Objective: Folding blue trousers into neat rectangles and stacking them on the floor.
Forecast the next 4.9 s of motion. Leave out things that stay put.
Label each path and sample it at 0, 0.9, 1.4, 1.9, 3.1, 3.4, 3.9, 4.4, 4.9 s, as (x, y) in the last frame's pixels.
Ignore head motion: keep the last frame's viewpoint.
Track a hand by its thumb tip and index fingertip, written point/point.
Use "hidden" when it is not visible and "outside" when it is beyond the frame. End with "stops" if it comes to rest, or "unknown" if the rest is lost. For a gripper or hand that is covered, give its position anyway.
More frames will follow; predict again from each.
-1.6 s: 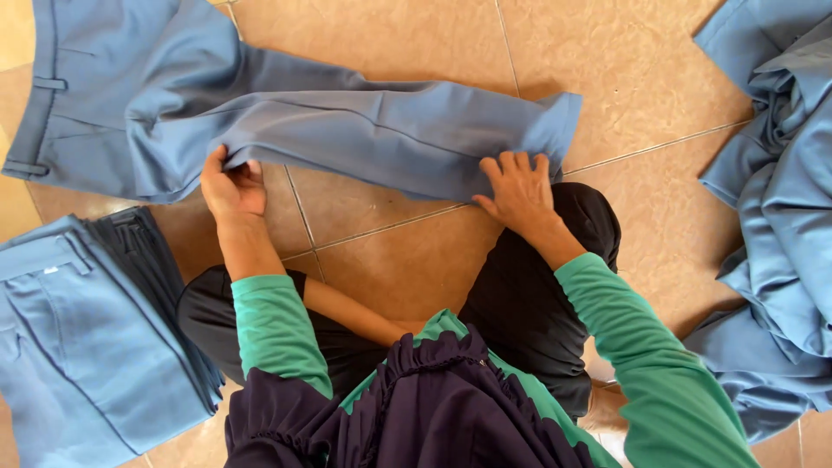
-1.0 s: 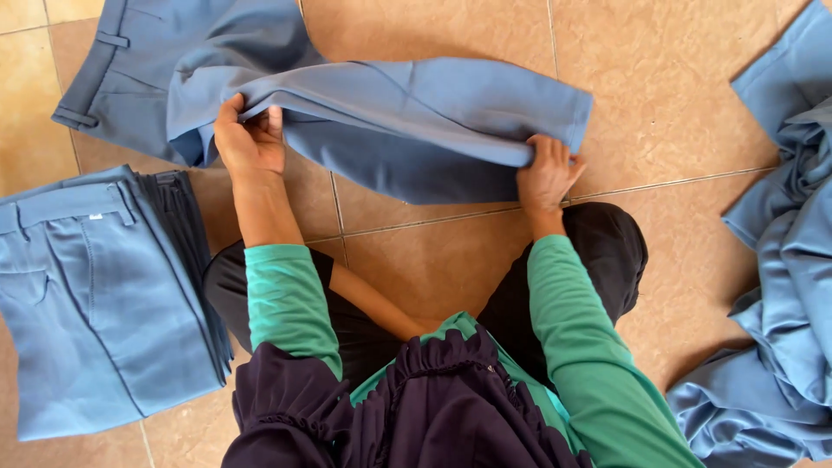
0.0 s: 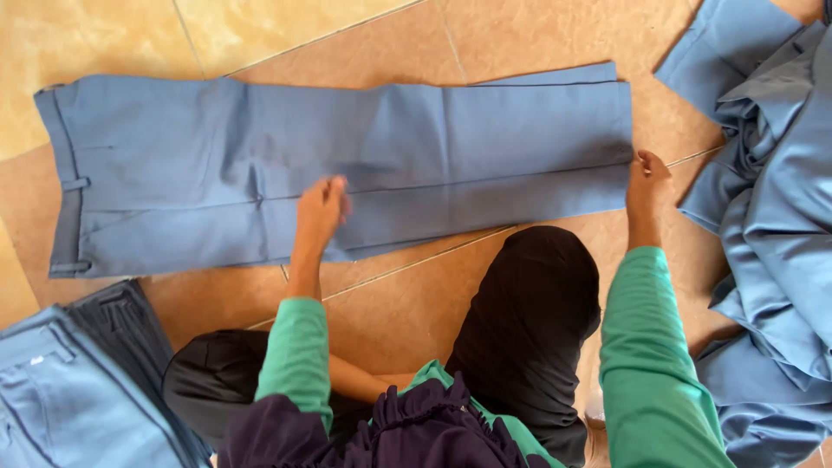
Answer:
blue trousers: (345, 166) (313, 182) (326, 186) (350, 164) (360, 167) (348, 169) (347, 161) (349, 175) (354, 194)
left hand: (340, 183)/(348, 188) (61, 245)/outside (144, 200)/(104, 184) (368, 89)/(366, 83) (290, 237)/(291, 244) (300, 237)/(283, 230) (322, 241)/(309, 224) (399, 231)/(397, 232) (457, 259)/(456, 247)
right hand: (638, 161)/(640, 152) (624, 202)/(643, 182) (611, 212)/(630, 202) (609, 146)/(632, 141) (622, 161)/(642, 174) (628, 156)/(652, 147) (637, 157)/(643, 149) (693, 139)/(692, 116) (714, 176)/(715, 136)

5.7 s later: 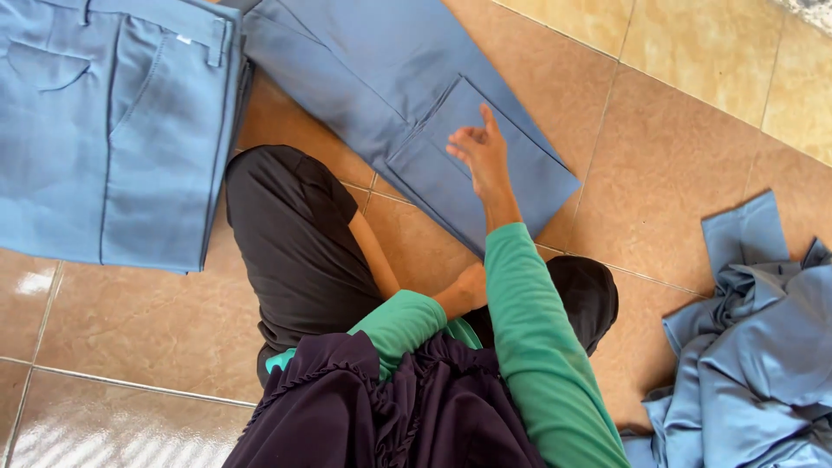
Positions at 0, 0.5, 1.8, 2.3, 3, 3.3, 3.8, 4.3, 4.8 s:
blue trousers: (410, 104) (405, 112) (446, 120) (455, 117) (445, 128) (475, 135) (437, 121) (458, 129) (457, 124)
left hand: (493, 278)/(493, 277) (398, 160)/(399, 150) (471, 243)/(461, 253) (364, 116)/(346, 109) (404, 110)/(399, 60) outside (366, 114)/(339, 97) (400, 123)/(373, 84) (443, 162)/(441, 134)
right hand: (458, 134)/(485, 108) (533, 217)/(558, 216) (432, 96)/(461, 64) (462, 200)/(474, 181) (502, 221)/(503, 199) (584, 207)/(582, 178) (523, 178)/(533, 171) (509, 198)/(534, 183) (498, 174)/(522, 160)

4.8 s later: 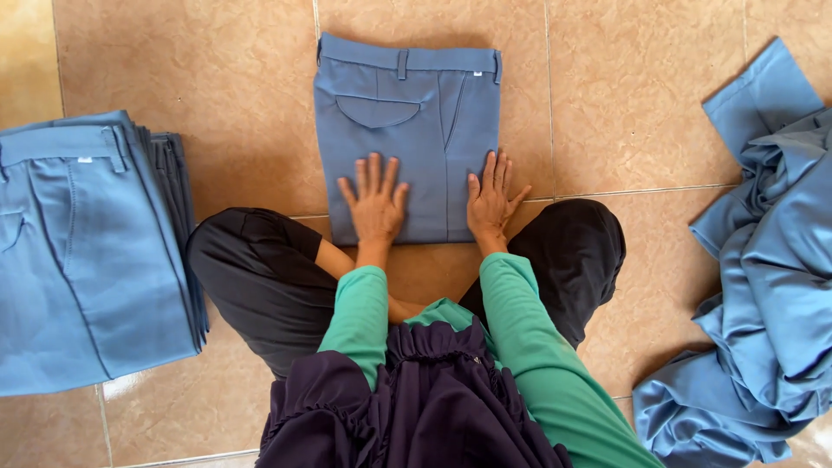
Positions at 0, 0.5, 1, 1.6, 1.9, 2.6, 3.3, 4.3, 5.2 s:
blue trousers: (408, 143) (406, 143) (402, 144) (404, 130) (407, 121) (418, 119) (399, 184) outside hidden
left hand: (406, 185)/(395, 159) (363, 171)/(344, 148) (362, 166)/(343, 143) (362, 169)/(343, 146) (361, 165)/(341, 141) (349, 116)/(313, 89) (362, 145)/(348, 148) (111, 107)/(75, 80) (603, 219)/(611, 211)
right hand: (468, 176)/(489, 153) (497, 178)/(505, 173) (487, 188)/(495, 189) (439, 170)/(456, 139) (466, 129)/(493, 104) (486, 102)/(509, 76) (460, 156)/(479, 144) (152, 243)/(155, 230) (718, 300)/(773, 315)

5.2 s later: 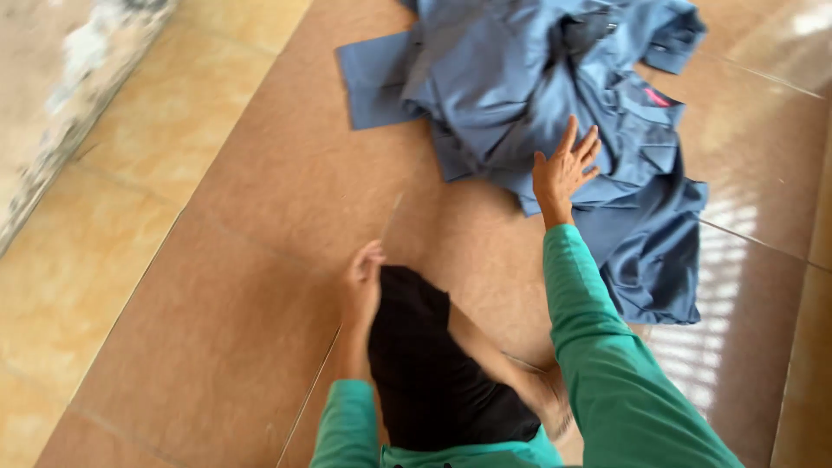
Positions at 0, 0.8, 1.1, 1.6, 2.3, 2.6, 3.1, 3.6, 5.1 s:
blue trousers: (533, 85) (520, 126) (476, 128) (431, 152) (391, 189) (352, 199) (260, 258) (193, 368) (208, 347)
left hand: (376, 258)/(374, 244) (466, 191)/(464, 167) (434, 162)/(420, 181) (222, 251)/(214, 261) (154, 338)/(109, 318) (190, 448)/(199, 430) outside (146, 432)/(141, 420) (250, 367)/(242, 359)
right hand: (529, 158)/(562, 125) (497, 232)/(493, 227) (513, 188)/(507, 160) (339, 234)/(316, 214) (185, 228)/(207, 205) (251, 415)/(212, 408) (305, 330)/(277, 329) outside (317, 127)/(325, 123)

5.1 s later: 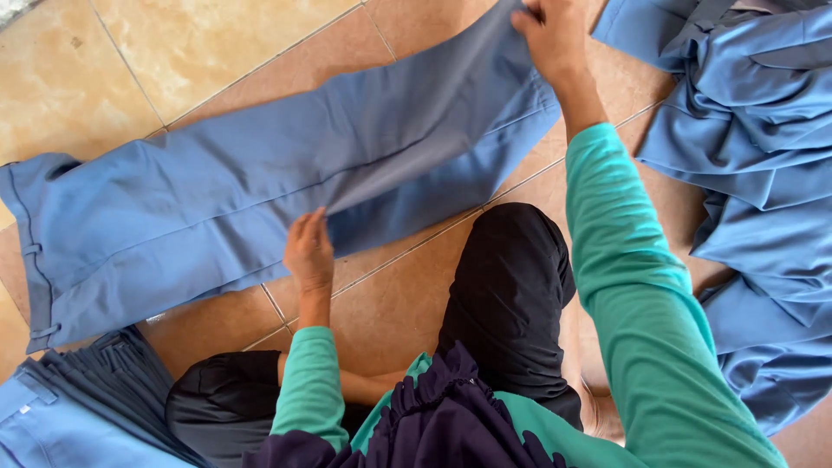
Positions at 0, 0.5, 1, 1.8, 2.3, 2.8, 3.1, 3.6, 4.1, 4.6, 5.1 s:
blue trousers: (299, 182) (284, 204) (301, 190) (314, 170) (307, 168) (313, 166) (312, 166) (305, 174) (317, 182) (310, 187) (317, 200)
left hand: (322, 222)/(320, 211) (333, 255)/(335, 247) (334, 245)/(334, 238) (393, 218)/(397, 209) (403, 205)/(402, 202) (403, 206)/(406, 207) (403, 211)/(406, 204) (371, 236)/(368, 229) (226, 291)/(199, 296) (383, 271)/(366, 238) (447, 252)/(443, 226)
right hand: (526, 31)/(536, 33) (536, 113)/(550, 103) (586, 67)/(604, 49) (598, 114)/(609, 89) (596, 128)/(592, 131) (612, 154)/(604, 156) (585, 106)/(610, 91) (588, 92)/(612, 79) (599, 114)/(612, 111) (633, 119)/(626, 112) (629, 68)/(614, 30)

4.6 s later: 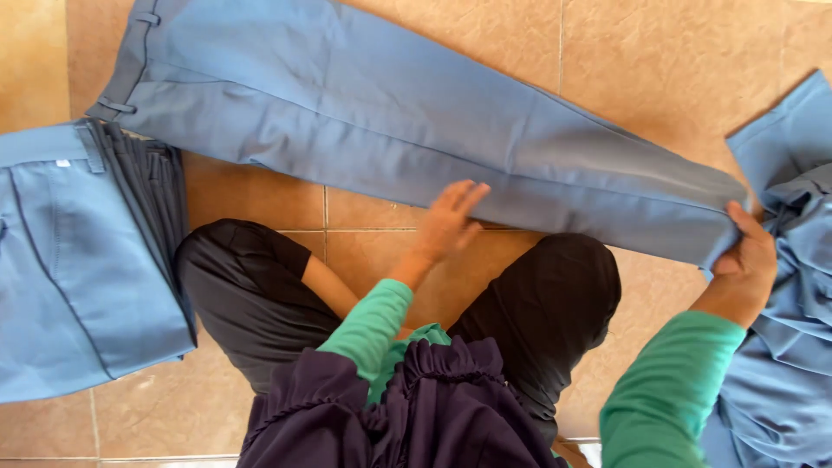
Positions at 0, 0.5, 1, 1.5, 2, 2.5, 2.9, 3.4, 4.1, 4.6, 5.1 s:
blue trousers: (410, 124) (438, 132) (375, 117) (374, 120) (391, 119) (412, 120) (390, 110) (401, 101) (429, 102) (412, 95) (394, 99)
left hand: (467, 221)/(480, 183) (516, 238)/(526, 214) (516, 269)/(513, 265) (398, 151)/(382, 135) (395, 167)/(389, 139) (288, 32)/(292, 30) outside outside (267, 61)/(253, 64) (250, 92)/(242, 108) (243, 121)/(253, 154)
right hand: (731, 210)/(721, 203) (831, 148)/(830, 115) (432, 118)/(442, 101) (567, 152)/(567, 157) (582, 154)/(598, 157) (499, 94)/(508, 77) (376, 70)/(383, 31) (386, 64)/(392, 26) (286, 138)/(291, 81) (300, 71)/(296, 64) (252, 126)/(250, 116)

